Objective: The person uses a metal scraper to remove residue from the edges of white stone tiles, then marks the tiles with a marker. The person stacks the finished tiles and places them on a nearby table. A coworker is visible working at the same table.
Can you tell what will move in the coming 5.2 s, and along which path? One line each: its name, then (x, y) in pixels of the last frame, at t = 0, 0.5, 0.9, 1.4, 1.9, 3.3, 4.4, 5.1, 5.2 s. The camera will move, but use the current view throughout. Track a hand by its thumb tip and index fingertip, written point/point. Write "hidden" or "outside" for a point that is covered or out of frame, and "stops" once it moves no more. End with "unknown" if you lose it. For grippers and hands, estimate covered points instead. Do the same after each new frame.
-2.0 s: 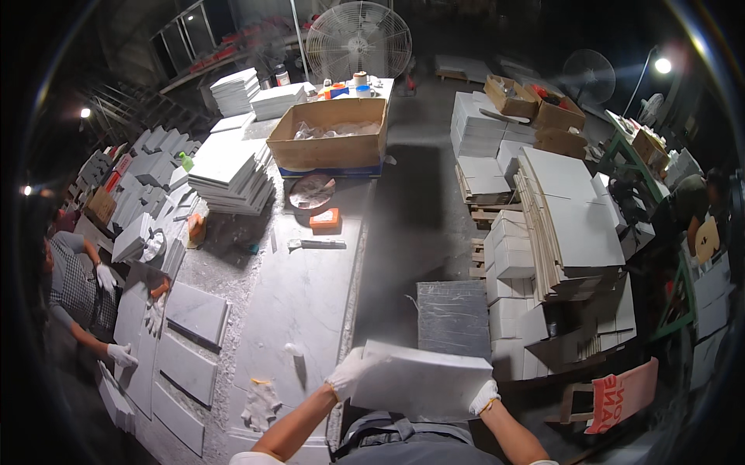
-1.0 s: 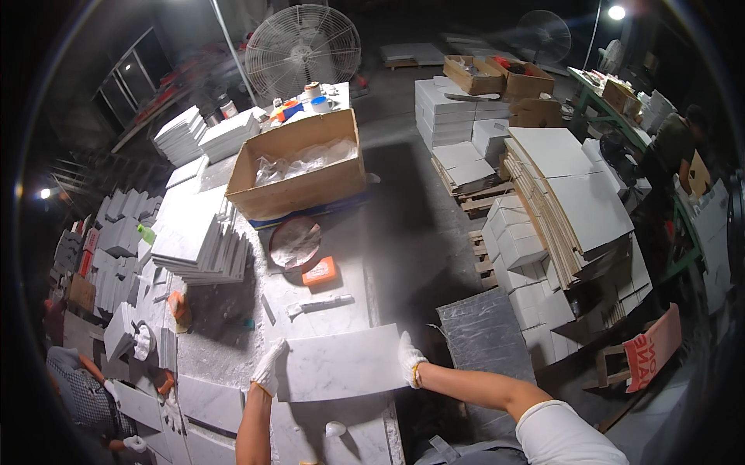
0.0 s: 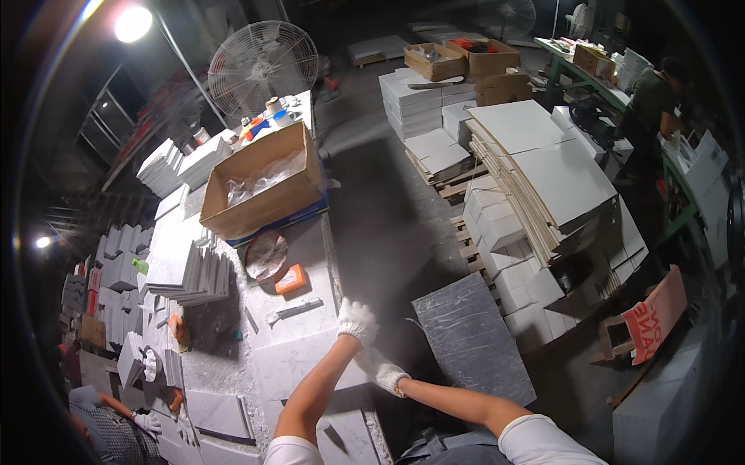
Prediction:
stack of white marble tiles: (309, 364) (308, 366) (299, 368) stops
small white bottle: (319, 425) (319, 425) (319, 425) (319, 425) (319, 425) (305, 441) outside outside outside
left hand: (378, 327)/(369, 319) (374, 326)/(370, 326) (359, 330)/(354, 327) (357, 332)/(354, 323) (480, 417)/(469, 417) (304, 429)/(303, 431) (300, 458)/(286, 464) outside outside
right hand: (358, 365)/(366, 362) (352, 366)/(367, 352) (334, 372)/(353, 362) (339, 378)/(350, 372) (448, 384)/(443, 386) (499, 397)/(504, 403) (496, 404)/(501, 409) (492, 402)/(493, 409) (490, 402)/(492, 409)

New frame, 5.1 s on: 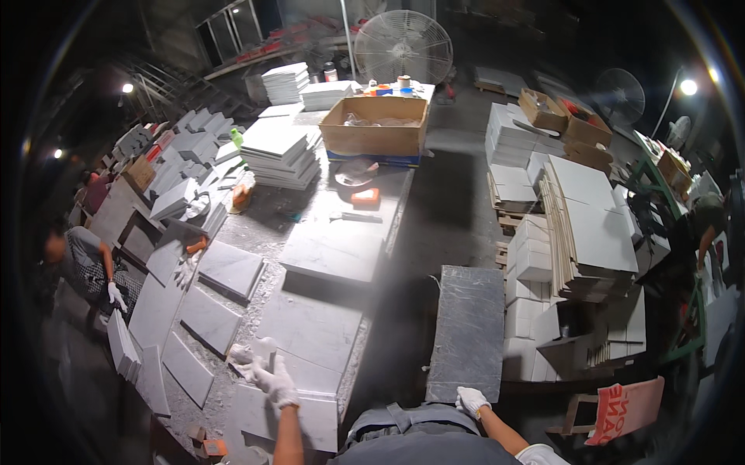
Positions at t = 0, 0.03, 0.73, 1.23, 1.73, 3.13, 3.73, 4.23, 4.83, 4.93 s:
left hand: (281, 357)/(261, 356) (287, 360)/(267, 357) (374, 435)/(374, 428) outside/(402, 463) outside outside outside outside outside outside
right hand: (458, 388)/(456, 396) (457, 388)/(454, 396) (447, 392)/(445, 389) (441, 414)/(439, 411) outside outside outside outside outside outside

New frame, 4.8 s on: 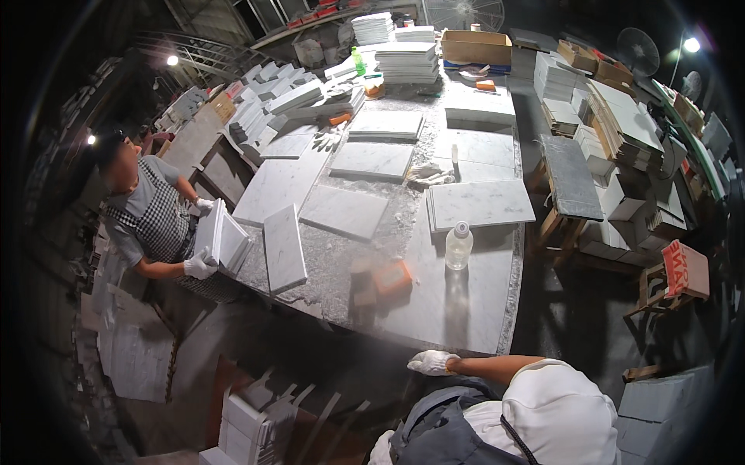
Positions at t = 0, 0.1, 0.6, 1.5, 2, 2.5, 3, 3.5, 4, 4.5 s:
left hand: (399, 429)/(391, 424) (397, 427)/(389, 423) (378, 427)/(372, 423) (315, 441)/(314, 438) outside (256, 459)/(259, 456) (222, 435)/(228, 438) (229, 449)/(236, 454) (233, 460)/(238, 463) outside
right hand: (408, 367)/(412, 364) (408, 367)/(412, 364) (409, 364)/(414, 361) (342, 392)/(351, 388) (280, 397)/(285, 397) (194, 349)/(196, 340) (214, 380)/(217, 376) (224, 418)/(230, 420) (221, 424)/(230, 426) (214, 444)/(219, 439)

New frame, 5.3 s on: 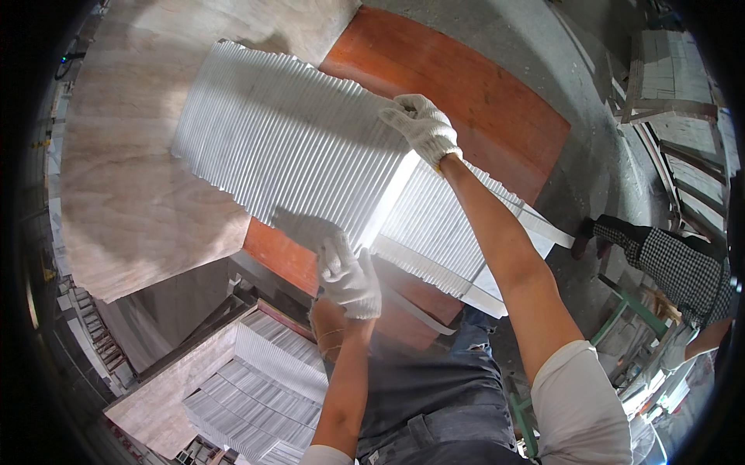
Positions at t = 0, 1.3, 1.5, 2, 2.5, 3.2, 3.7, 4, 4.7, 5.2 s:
stack of white marble tiles: (382, 188) (352, 193) (348, 196) (348, 199) (360, 199) (387, 211) (385, 212) (403, 218) (414, 218) (418, 217)
left hand: (363, 252)/(339, 234) (349, 252)/(314, 236) (338, 252)/(305, 239) (336, 260)/(306, 251) (336, 255)/(339, 249) (337, 273)/(354, 272) (344, 280)/(364, 269) (373, 274)/(369, 256) (376, 260)/(357, 248) (377, 268)/(367, 251)
right hand: (381, 114)/(399, 106) (381, 121)/(389, 110) (381, 121)/(383, 110) (384, 111)/(380, 106) (398, 115)/(394, 104) (423, 105)/(406, 124) (425, 108)/(407, 126) (423, 124)/(419, 129) (434, 107)/(414, 126) (464, 106)/(452, 118)

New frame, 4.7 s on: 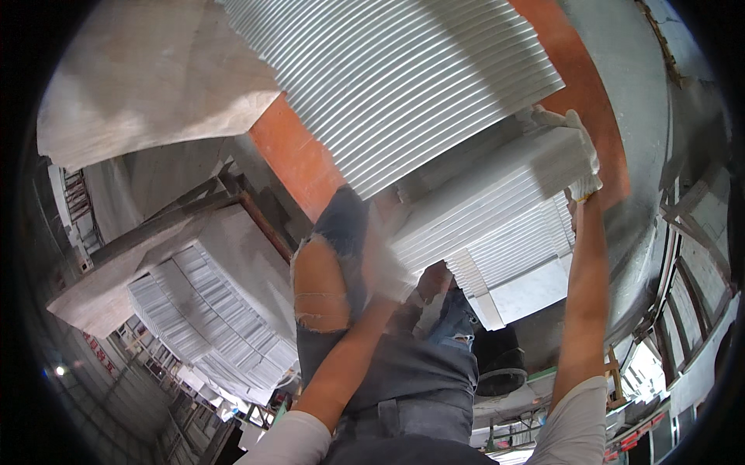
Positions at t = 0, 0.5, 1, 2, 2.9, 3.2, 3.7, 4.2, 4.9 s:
stack of white marble tiles: (483, 203) (484, 202) (543, 306) (483, 420) (370, 442) (364, 445) (364, 447) (364, 448) (367, 454)
left hand: (417, 226)/(400, 200) (419, 239)/(411, 210) (478, 355)/(468, 323) outside/(416, 440) outside/(378, 461) outside outside/(383, 464) outside/(385, 459) outside
right hand: (575, 112)/(541, 112) (583, 122)/(563, 123) (596, 259)/(579, 252) (433, 372)/(433, 351) (333, 418)/(340, 401) (319, 422)/(325, 406) (328, 431)/(332, 416) (332, 437)/(333, 425) (339, 441)/(345, 432)

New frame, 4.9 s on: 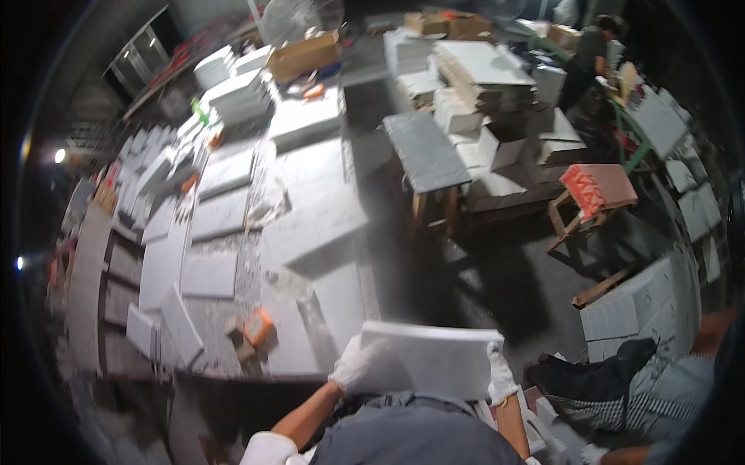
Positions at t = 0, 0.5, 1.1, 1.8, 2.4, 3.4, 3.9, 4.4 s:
stack of white marble tiles: (425, 360) (464, 325) (442, 249) (333, 214) (318, 223) (318, 199) (322, 206) (320, 200)
left hand: (387, 342)/(385, 343) (424, 324)/(411, 325) (404, 247)/(396, 251) (322, 243)/(307, 267) (303, 230)/(283, 258) (311, 221)/(291, 257) (329, 267)/(307, 280) (300, 254)/(288, 256)
right hand: (494, 352)/(483, 348) (513, 290)/(505, 293) (498, 206)/(478, 219) (332, 162)/(333, 174) (298, 185)/(300, 197) (310, 163)/(307, 175) (304, 163)/(302, 176) (299, 157)/(298, 178)

